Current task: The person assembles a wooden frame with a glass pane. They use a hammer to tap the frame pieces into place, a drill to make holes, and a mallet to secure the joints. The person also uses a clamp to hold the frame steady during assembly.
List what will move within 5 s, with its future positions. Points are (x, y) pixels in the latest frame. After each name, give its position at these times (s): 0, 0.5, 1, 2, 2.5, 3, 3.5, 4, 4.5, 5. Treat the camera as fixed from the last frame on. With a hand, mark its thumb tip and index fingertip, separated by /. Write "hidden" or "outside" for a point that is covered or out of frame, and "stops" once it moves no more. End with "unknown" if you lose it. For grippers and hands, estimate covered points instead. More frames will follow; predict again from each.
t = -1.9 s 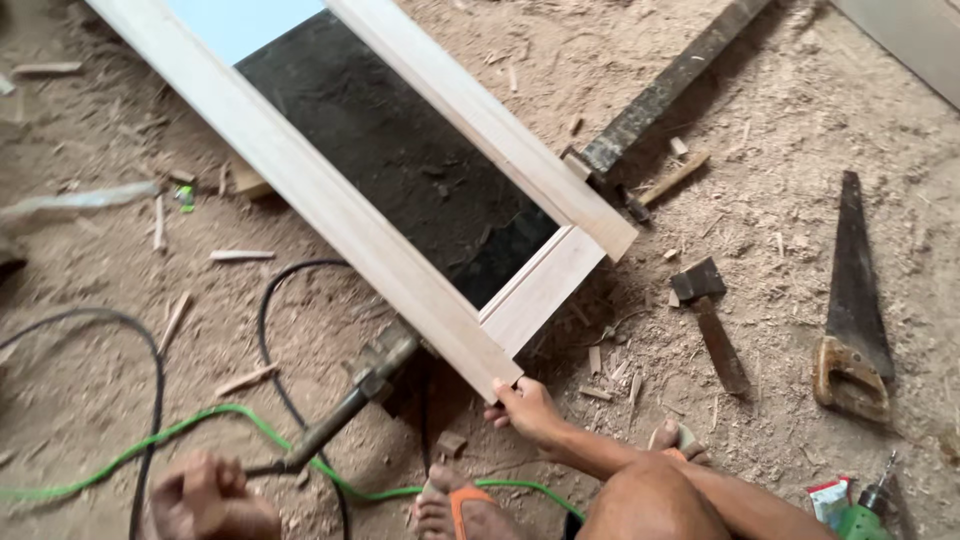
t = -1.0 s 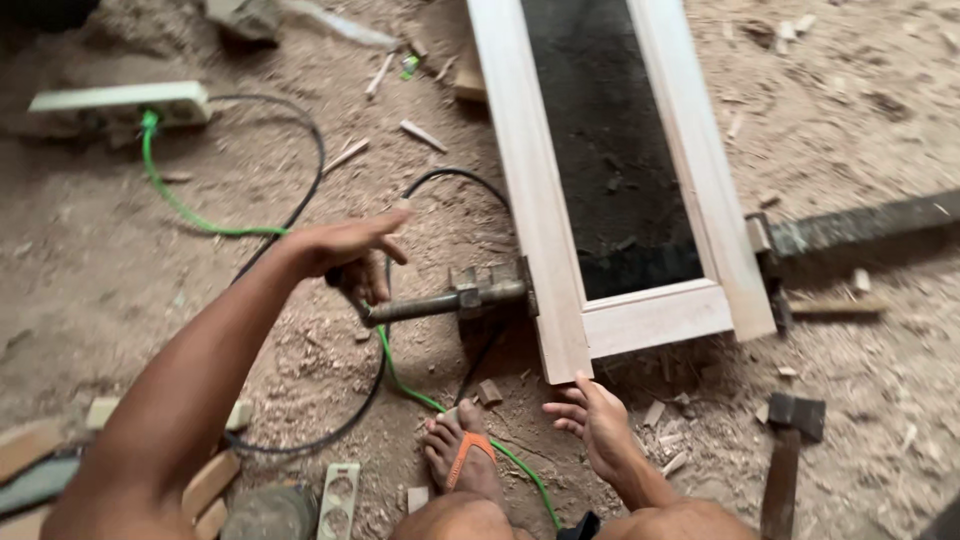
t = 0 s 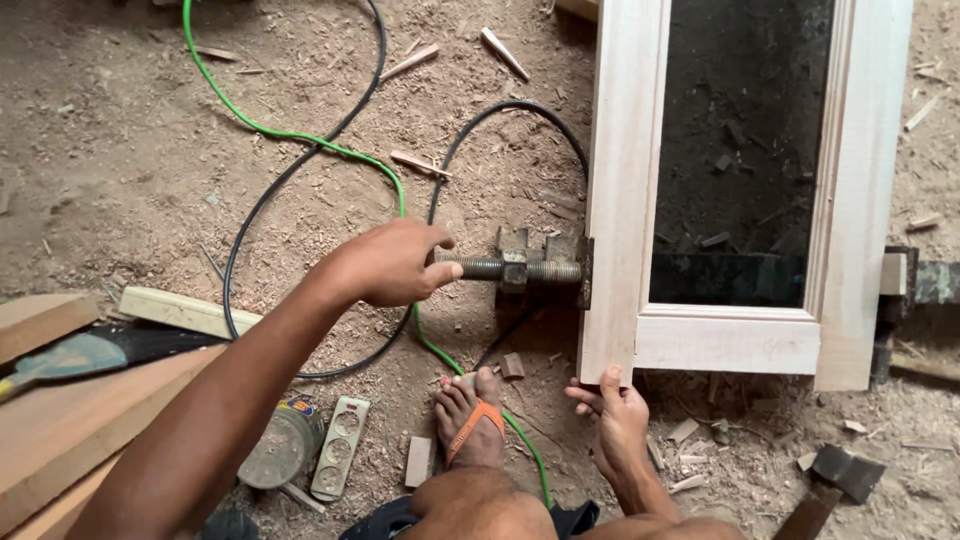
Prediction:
short hatchet-style hammer with wooden handle: (828, 494) (828, 494) (828, 494) (800, 494) outside (616, 474) (613, 442) (674, 446) (695, 416) (718, 446)
left hand: (457, 269)/(447, 242) (447, 288)/(434, 274) (436, 305)/(424, 285) (599, 314)/(604, 312) (621, 335)/(598, 323) (629, 341)/(609, 331) (624, 342)/(609, 339) (625, 339)/(608, 329) (620, 338)/(605, 332) (607, 330)/(589, 320)
right hand: (614, 366)/(590, 372) (618, 363)/(593, 366) (614, 364)/(586, 369) (786, 511)/(816, 516) outside (633, 430)/(627, 443) (617, 399)/(622, 409) (685, 412)/(685, 426) (706, 386)/(700, 397) (730, 412)/(728, 425)

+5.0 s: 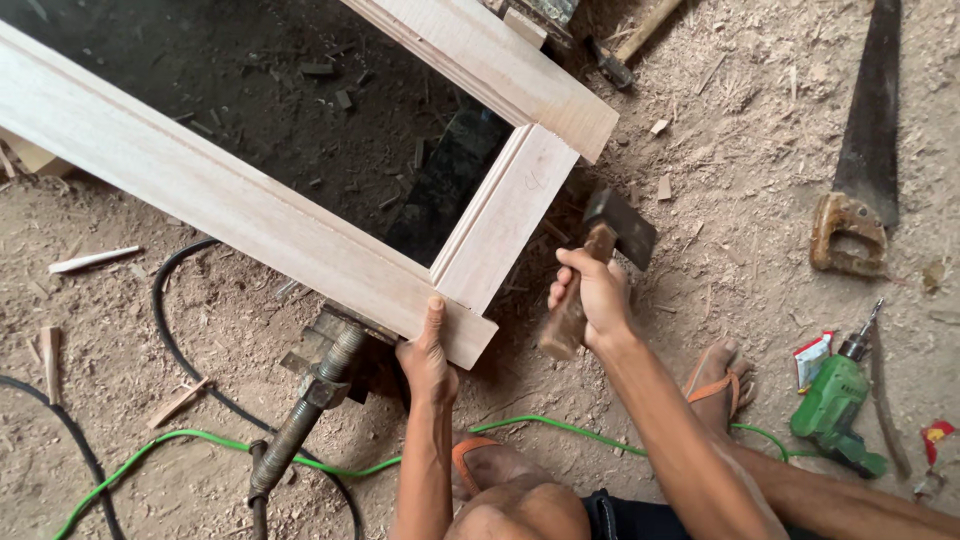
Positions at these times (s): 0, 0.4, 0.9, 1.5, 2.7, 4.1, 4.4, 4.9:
short hatchet-style hammer with wooden handle: (593, 262) (563, 263) (625, 248) (674, 219) (665, 242) (533, 349) (557, 318) (663, 206)
left hand: (435, 303)/(429, 297) (438, 303)/(426, 295) (435, 320)/(448, 303) (434, 330)/(447, 309) (434, 307)/(450, 291) (432, 307)/(437, 294) (437, 314)/(439, 306) (541, 225)/(526, 169)
right hand: (559, 251)/(568, 258) (529, 249)/(541, 251) (612, 216)/(614, 218) (665, 214)/(683, 211) (653, 213)/(664, 220) (535, 304)/(535, 287) (550, 297)/(549, 286) (625, 203)/(633, 187)

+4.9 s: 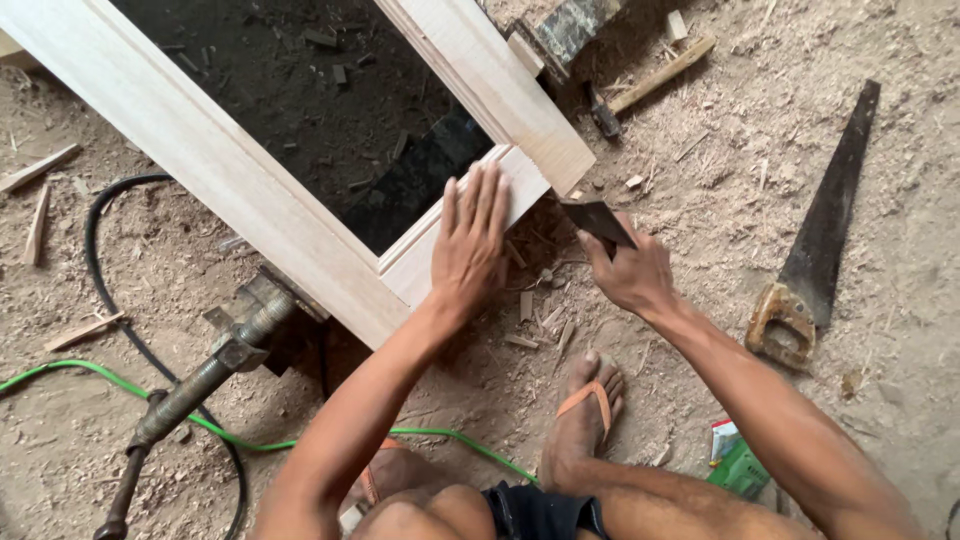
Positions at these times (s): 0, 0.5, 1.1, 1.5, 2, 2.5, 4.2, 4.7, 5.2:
short hatchet-style hammer with wooden handle: (606, 233) (589, 206) (641, 268) (621, 265) stops
left hand: (506, 237)/(502, 180) (498, 214)/(507, 168) (507, 231)/(528, 143) (501, 207)/(545, 155) (500, 254)/(503, 194) (412, 256)/(393, 271) unknown
right hand: (590, 236)/(602, 224) (571, 206)/(587, 203) (600, 265)/(614, 279) (624, 214)/(656, 228) (531, 119)/(555, 116) (505, 112)/(544, 97) (81, 134)/(66, 63) (78, 132)/(70, 65) (86, 125)/(44, 50)

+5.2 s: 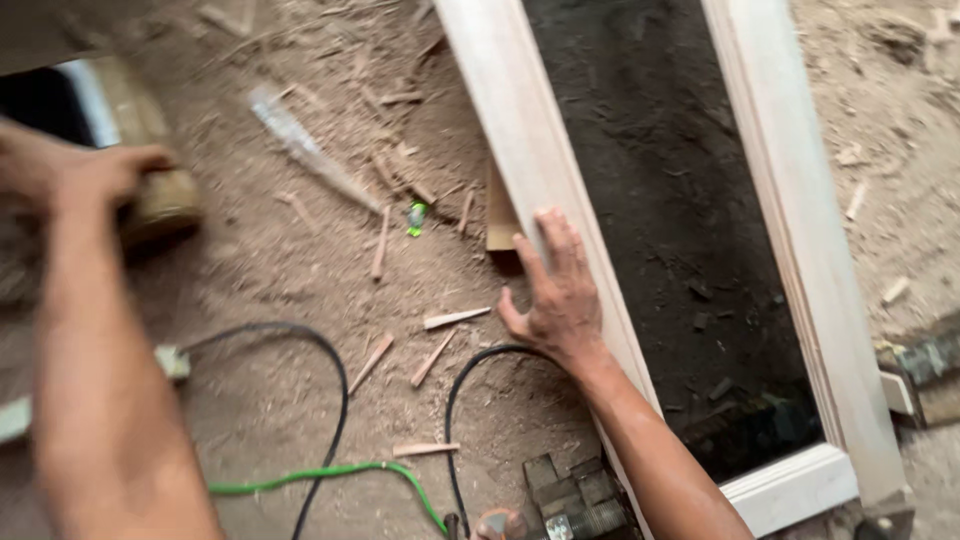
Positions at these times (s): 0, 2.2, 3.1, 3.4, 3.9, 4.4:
right hand: (508, 289)/(520, 237) (757, 416)/(765, 395) outside (909, 521)/outside outside outside

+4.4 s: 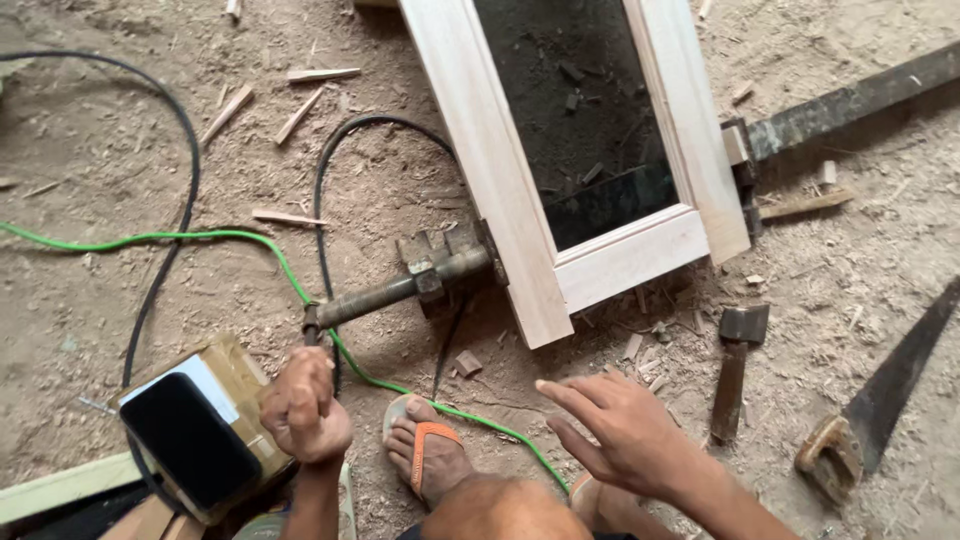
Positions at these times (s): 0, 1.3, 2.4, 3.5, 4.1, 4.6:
metal clamp screw with crank handle: (365, 303) (359, 292) (349, 283) (351, 292) (351, 299) (334, 309)
left hand: (301, 388)/(319, 412) (325, 336)/(292, 313) (340, 370)/(274, 332) (325, 351)/(308, 354) (331, 362)/(310, 364) (319, 368)/(295, 365)
right hand: (554, 432)/(544, 385) (559, 445)/(531, 404) (581, 382)/(570, 380) (497, 330)/(494, 309) (492, 334)/(496, 321) (487, 342)/(494, 328)

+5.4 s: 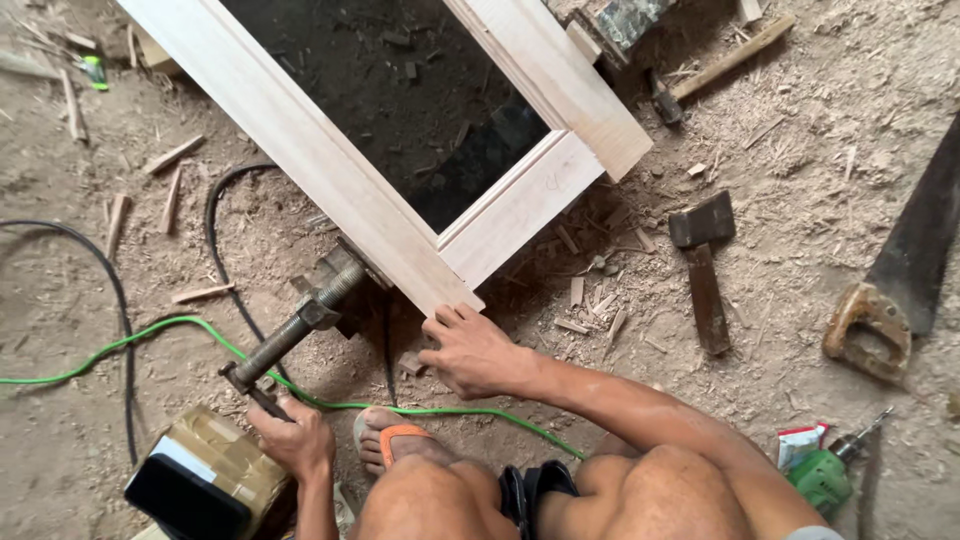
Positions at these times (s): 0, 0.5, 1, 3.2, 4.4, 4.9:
metal clamp screw with crank handle: (270, 351) (261, 344) (252, 340) (212, 373) stops
green electric drill: (822, 480) (822, 480) (822, 480) hidden (600, 370) (597, 370)
left hand: (285, 401)/(270, 398) (280, 391)/(257, 395) (290, 389)/(254, 397) (264, 181)/(274, 175) (501, 295)/(539, 313) (494, 289)/(523, 308)
right hand: (444, 372)/(438, 359) (465, 392)/(450, 382) (498, 354)/(490, 344) (891, 421)/(949, 380) (574, 432)/(573, 375) (566, 427)/(563, 368)

